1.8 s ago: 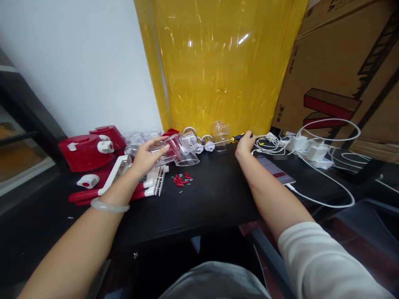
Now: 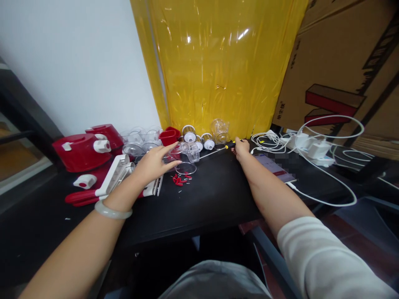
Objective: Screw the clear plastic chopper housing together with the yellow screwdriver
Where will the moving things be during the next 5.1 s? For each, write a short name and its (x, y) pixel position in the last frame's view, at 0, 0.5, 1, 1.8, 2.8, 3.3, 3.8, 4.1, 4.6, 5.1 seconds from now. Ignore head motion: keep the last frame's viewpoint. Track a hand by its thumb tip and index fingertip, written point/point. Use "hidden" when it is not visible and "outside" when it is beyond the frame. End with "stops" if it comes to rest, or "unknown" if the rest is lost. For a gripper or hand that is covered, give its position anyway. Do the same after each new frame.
clear plastic chopper housing: (184, 154) (185, 154) (183, 151) (179, 145) (176, 140) (174, 141) (173, 143) stops
yellow and black screwdriver: (227, 147) (227, 146) (229, 143) hidden (231, 135) (229, 136) stops
left hand: (181, 161)/(178, 143) (181, 161)/(179, 145) (179, 157)/(173, 145) (176, 155)/(171, 143) (170, 152)/(168, 147) (169, 152)/(164, 144) (169, 153)/(162, 142) (168, 152)/(161, 141) (165, 151)/(157, 139) (168, 153)/(161, 142)

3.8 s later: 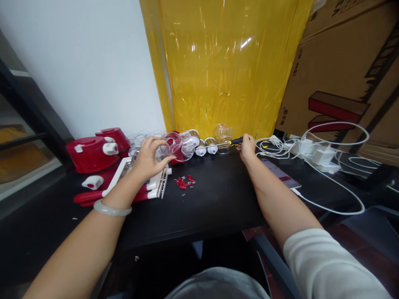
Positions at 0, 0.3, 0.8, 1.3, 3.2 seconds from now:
right hand: (243, 134)/(244, 138) (243, 133)/(244, 138) (245, 129)/(246, 133) (244, 126)/(243, 135) (241, 140)/(241, 143)

